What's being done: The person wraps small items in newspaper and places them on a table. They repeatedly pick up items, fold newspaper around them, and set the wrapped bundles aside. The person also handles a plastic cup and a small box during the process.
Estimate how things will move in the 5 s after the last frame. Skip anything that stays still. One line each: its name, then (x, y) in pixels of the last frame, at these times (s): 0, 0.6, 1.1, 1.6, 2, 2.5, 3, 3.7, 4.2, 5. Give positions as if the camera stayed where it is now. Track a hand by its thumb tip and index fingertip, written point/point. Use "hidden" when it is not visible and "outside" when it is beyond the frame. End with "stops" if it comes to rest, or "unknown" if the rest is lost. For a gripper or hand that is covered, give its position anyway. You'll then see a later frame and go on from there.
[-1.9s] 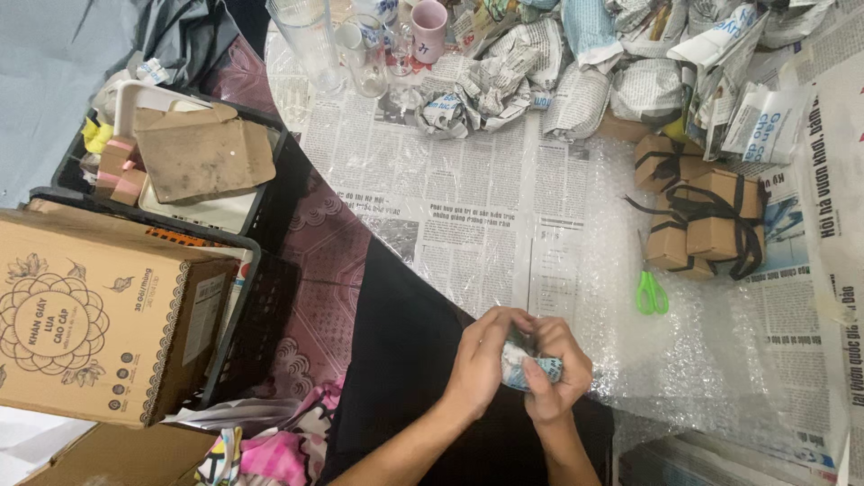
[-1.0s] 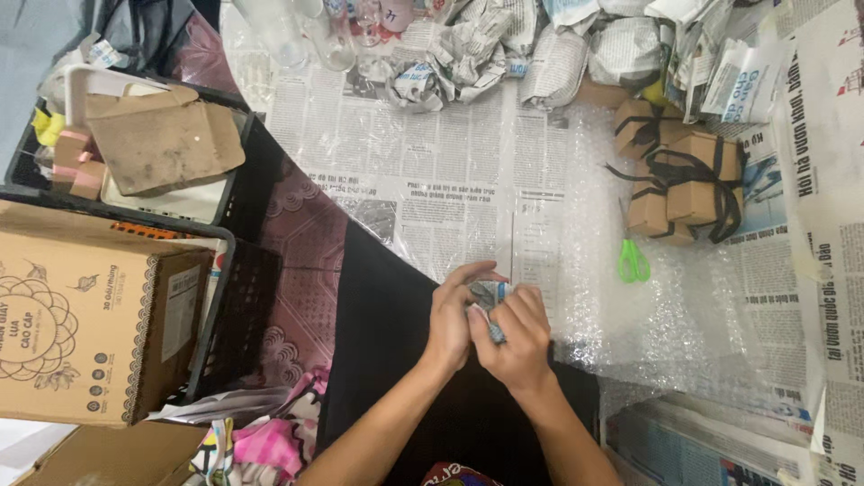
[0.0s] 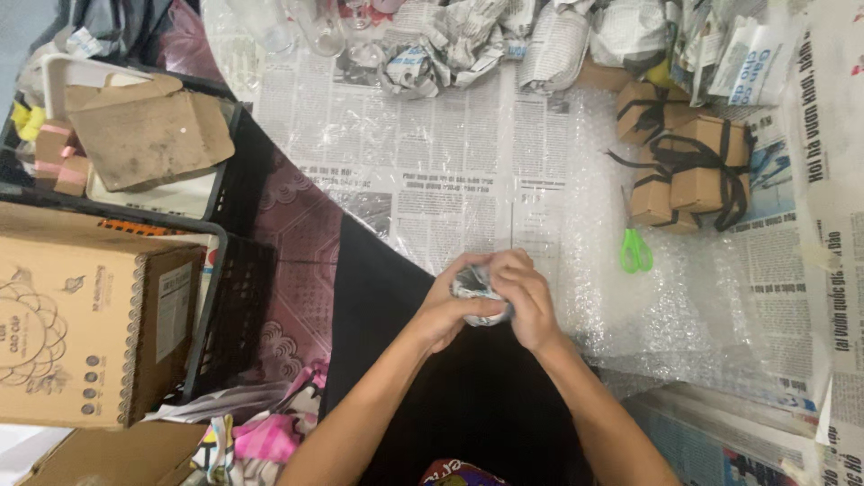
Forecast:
newspaper-wrapped cup: (479, 296) (445, 290) (449, 298) (492, 307) (480, 287) (487, 295) (472, 261) (463, 275) (428, 247) (491, 244)
newspaper sheet: hidden hidden (739, 47) (559, 211) (535, 212) (522, 229) (509, 232) (505, 230) (501, 247) (510, 212)
stack of folded newspaper pieces: (736, 57) (725, 34) (692, 74) (707, 77) stops
left hand: (498, 306)/(494, 261) (457, 301)/(448, 271) (458, 309)/(448, 281) (504, 352)/(494, 238) (496, 323)/(491, 248) (499, 336)/(496, 249) (488, 292)/(475, 231) (477, 303)/(475, 238) (446, 289)/(444, 202) (504, 278)/(486, 221)
right hand: (499, 281)/(497, 292) (703, 106)/(711, 89) (763, 76)/(801, 47) (559, 213)/(567, 203) (565, 232)/(562, 211) (525, 231)/(535, 224) (532, 247)/(538, 247) (548, 243)/(552, 234) (548, 251)/(529, 226) (533, 198)/(535, 177)

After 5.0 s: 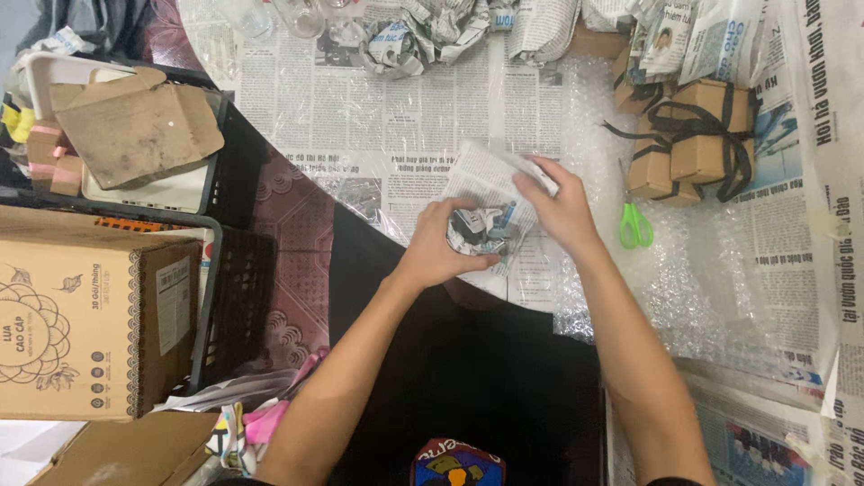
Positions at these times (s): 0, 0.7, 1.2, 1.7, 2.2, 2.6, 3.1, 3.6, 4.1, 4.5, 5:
newspaper-wrapped cup: (478, 229) (479, 250) (480, 246) (484, 243) (486, 243) (490, 243) (493, 242) (489, 253) (491, 247) (493, 242) (486, 245)
newspaper sheet: (497, 196) (503, 201) (511, 198) (473, 223) (471, 220) (476, 217) (496, 208) (506, 222) (503, 228) (495, 238) hidden
left hand: (493, 262)/(472, 206) (499, 258)/(475, 233) (485, 228)/(475, 201) (424, 252)/(416, 267) (429, 245)/(419, 228) (432, 251)/(431, 224) (477, 230)/(483, 216) (484, 232)/(467, 204) (480, 224)/(481, 223) (480, 223)/(480, 222) (483, 224)/(486, 217)
right hand: (519, 179)/(521, 157) (451, 291)/(499, 226) (454, 259)/(481, 222) (461, 255)/(486, 222) (463, 257)/(488, 222) (467, 258)/(487, 224) (472, 257)/(487, 222) (496, 239)/(529, 202) (496, 230)/(526, 200) (493, 233)/(507, 201) (507, 224)/(495, 228)

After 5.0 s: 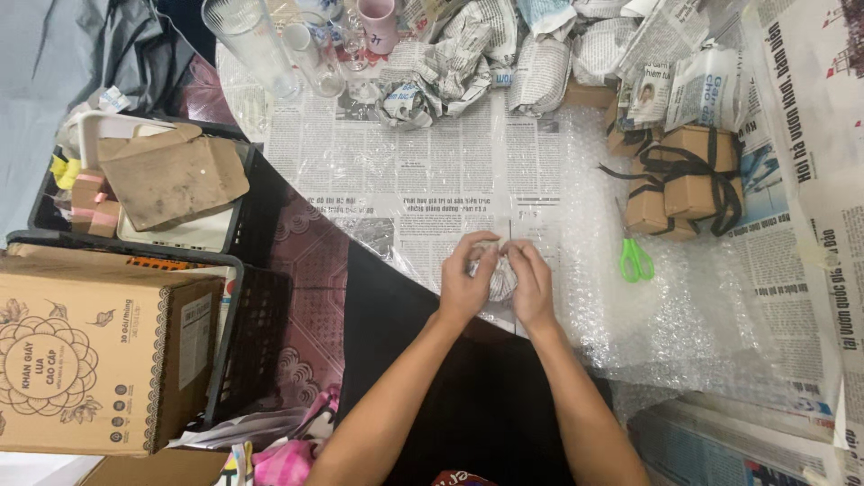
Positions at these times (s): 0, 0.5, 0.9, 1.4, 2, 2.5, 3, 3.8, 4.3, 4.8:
newspaper-wrapped cup: (497, 274) (496, 273) (498, 275) (498, 277) (500, 285) (500, 278) (499, 262) (498, 259) (501, 221) (500, 204)
left hand: (493, 254)/(495, 247) (518, 278)/(503, 256) (509, 263)/(506, 261) (492, 246)/(492, 262) (497, 249)/(499, 261) (497, 243)/(498, 256) (469, 228)/(492, 234) (493, 239)/(501, 247) (521, 207)/(500, 205) (532, 211)/(488, 172)
right hand: (516, 254)/(505, 257) (514, 249)/(509, 243) (523, 246)/(508, 253) (506, 248)/(499, 271) (507, 251)/(501, 263) (510, 249)/(494, 258) (595, 260)/(525, 240) (513, 235)/(512, 223) (527, 202)/(514, 189) (524, 188)/(512, 186)

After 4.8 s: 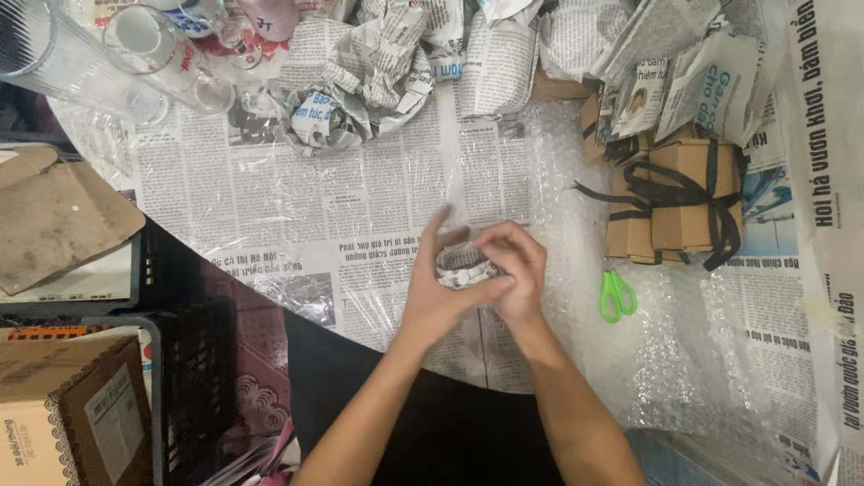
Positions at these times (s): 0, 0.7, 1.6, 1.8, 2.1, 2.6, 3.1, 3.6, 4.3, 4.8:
newspaper-wrapped cup: (466, 267) (458, 271) (537, 127) (605, 24) (625, 6) outside outside stops
stack of folded newspaper pieces: (671, 81) (670, 88) (713, 86) (713, 86) (707, 75) (700, 62) (728, 88) (556, 199) (539, 189) (536, 196)
left hand: (506, 289)/(449, 215) (483, 291)/(455, 236) (556, 162)/(552, 85) (615, 75)/outside outside unknown
right hand: (495, 246)/(479, 241) (719, 126)/(712, 100) (591, 185)/(613, 149) (616, 181)/(642, 149) (641, 161)/(690, 127) (616, 116)/(649, 31) (705, 117)/(715, 95) (556, 258)/(521, 232) (512, 257)/(505, 231) (511, 263)/(514, 230)

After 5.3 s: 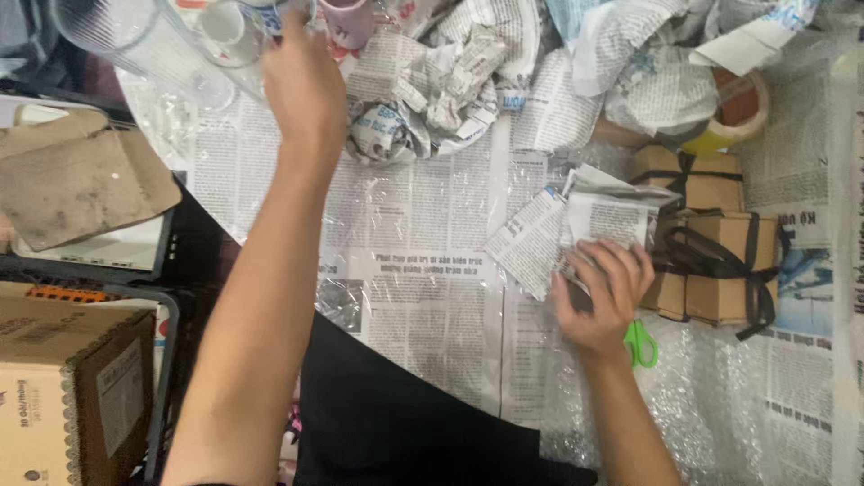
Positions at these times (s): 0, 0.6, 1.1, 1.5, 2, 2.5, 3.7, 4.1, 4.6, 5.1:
stack of folded newspaper pieces: (578, 229) (591, 238) (613, 247) stops
small clear glass: (327, 61) (344, 91) (434, 350) (415, 366) (379, 373) (374, 374) (455, 391) (444, 402) hidden hidden
newspaper sheet with blue heading: (610, 223) (625, 228) (623, 285) (499, 373) (459, 345) (449, 356) (495, 343) (487, 340) (485, 340) (488, 351)
left hand: (320, 42)/(302, 10) (329, 105)/(329, 93) (436, 324)/(422, 309) (448, 374)/(412, 344) (408, 383)/(371, 363) (405, 381)/(380, 357) (466, 406)/(449, 405) (447, 432)/(436, 400) (435, 382)/(426, 380) (429, 404)/(399, 390)
right hand: (556, 272)/(568, 256) (621, 255)/(624, 236) (635, 303)/(646, 302) (532, 380)/(554, 358) (519, 393)/(549, 363) (486, 351)/(495, 296) (483, 426)/(487, 398) (490, 404)/(488, 388) (492, 398)/(489, 393) (458, 401)/(480, 375)

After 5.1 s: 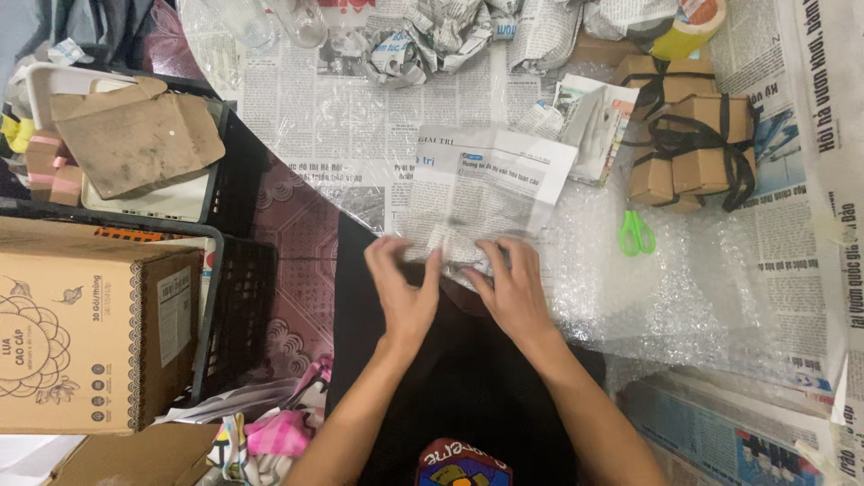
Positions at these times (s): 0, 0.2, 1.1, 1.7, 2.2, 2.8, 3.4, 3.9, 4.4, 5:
newspaper sheet with blue heading: (483, 200) (483, 201) (481, 200) (491, 204) (500, 213) (493, 207) (499, 211) (487, 209) (482, 231) (485, 207)
left hand: (438, 252)/(414, 242) (431, 276)/(407, 274) (445, 250)/(442, 250) (451, 274)/(449, 258) (453, 275)/(454, 266) (434, 259)/(424, 242) (433, 262)/(438, 239) (436, 248)/(444, 230) (440, 259)/(454, 235) (461, 266)/(461, 244)
right hand: (464, 272)/(481, 241) (464, 268)/(479, 239) (467, 270)/(479, 241) (467, 274)/(478, 245) (468, 277)/(474, 247) (466, 276)/(474, 246) (465, 276)/(474, 246) (465, 279)/(479, 252) (467, 274)/(475, 246) (512, 253)/(516, 226)

